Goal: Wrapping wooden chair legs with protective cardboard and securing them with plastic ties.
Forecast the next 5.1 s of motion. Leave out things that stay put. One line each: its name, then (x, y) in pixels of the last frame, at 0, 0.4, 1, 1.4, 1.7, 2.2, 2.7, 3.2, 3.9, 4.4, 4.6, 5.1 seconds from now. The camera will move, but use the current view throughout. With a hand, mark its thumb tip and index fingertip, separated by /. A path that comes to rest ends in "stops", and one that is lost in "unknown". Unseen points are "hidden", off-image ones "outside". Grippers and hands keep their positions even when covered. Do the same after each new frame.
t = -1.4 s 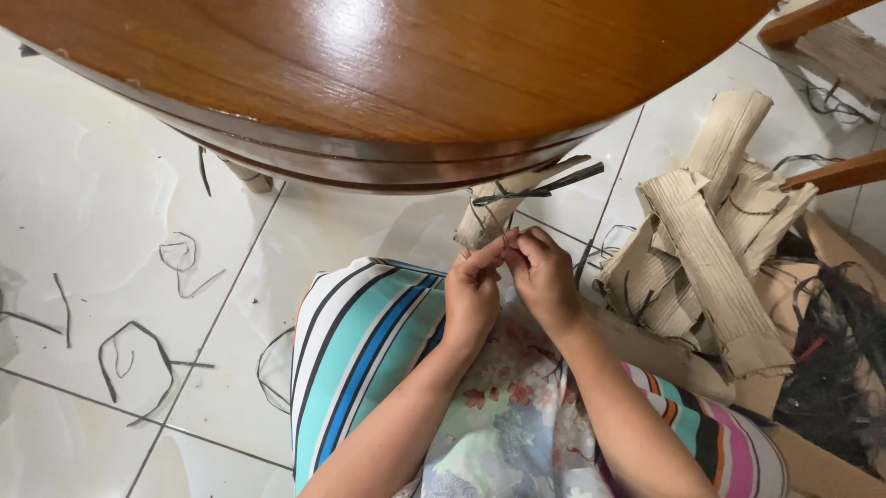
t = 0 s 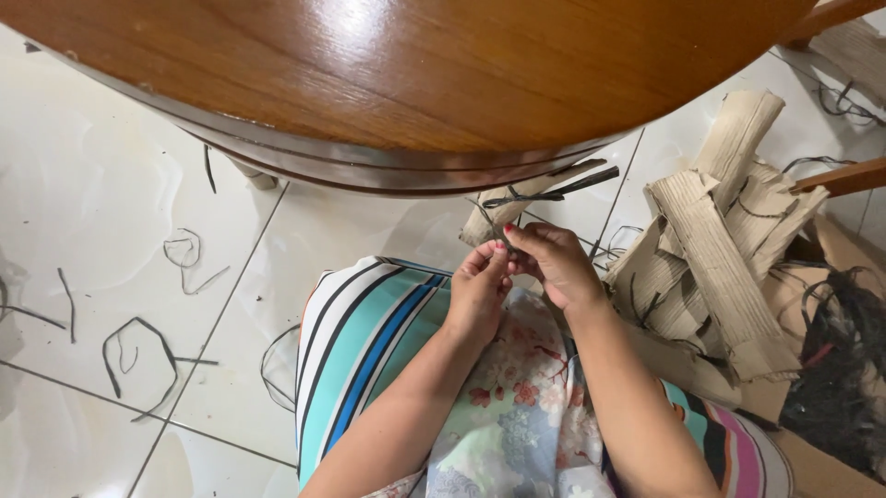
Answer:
thin black plastic string tie: (498, 239) (487, 239) (473, 223) (497, 222) (489, 225) (499, 225) (488, 229) (492, 228) (490, 236) (491, 235) (493, 237) (494, 228)
left hand: (501, 243)/(506, 244) (469, 235)/(479, 237) (379, 213)/(382, 212) (481, 271)/(480, 262) (465, 282)/(449, 263) (488, 232)/(482, 230) (480, 238)/(490, 233) (485, 225)/(489, 230) (496, 230)/(493, 225) (499, 231)/(495, 224) (496, 230)/(492, 219) (496, 229)/(489, 229)
right hand: (501, 229)/(513, 245) (511, 245)/(505, 244) (523, 222)/(530, 225) (524, 225)/(532, 227) (523, 224)/(525, 217) (521, 224)/(519, 219) (514, 214)/(516, 218) (514, 218)/(517, 220) (501, 237)/(506, 237) (487, 238)/(489, 242) (481, 240)/(484, 240) (484, 237)/(496, 236)

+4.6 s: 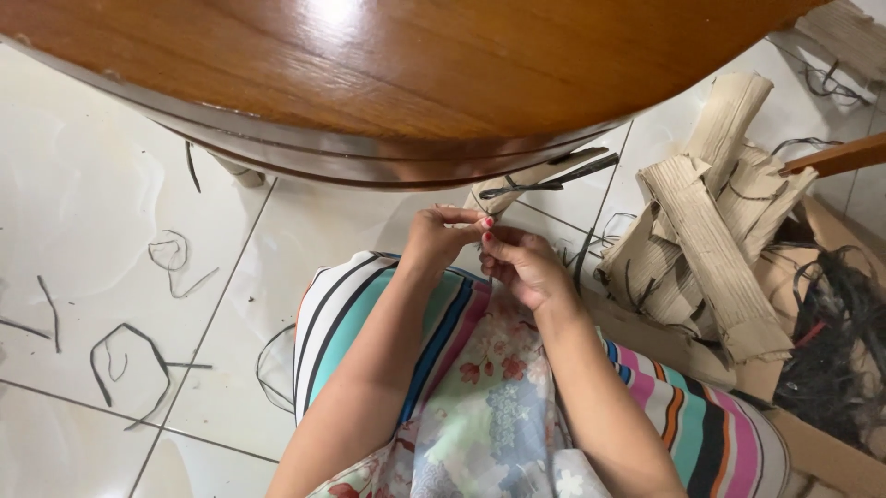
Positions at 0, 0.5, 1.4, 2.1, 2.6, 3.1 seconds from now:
right hand: (477, 232)/(480, 232) (480, 228)/(493, 227) (521, 227)/(505, 219) (499, 226)/(500, 221) (487, 229)/(487, 229) (483, 234)/(489, 229)

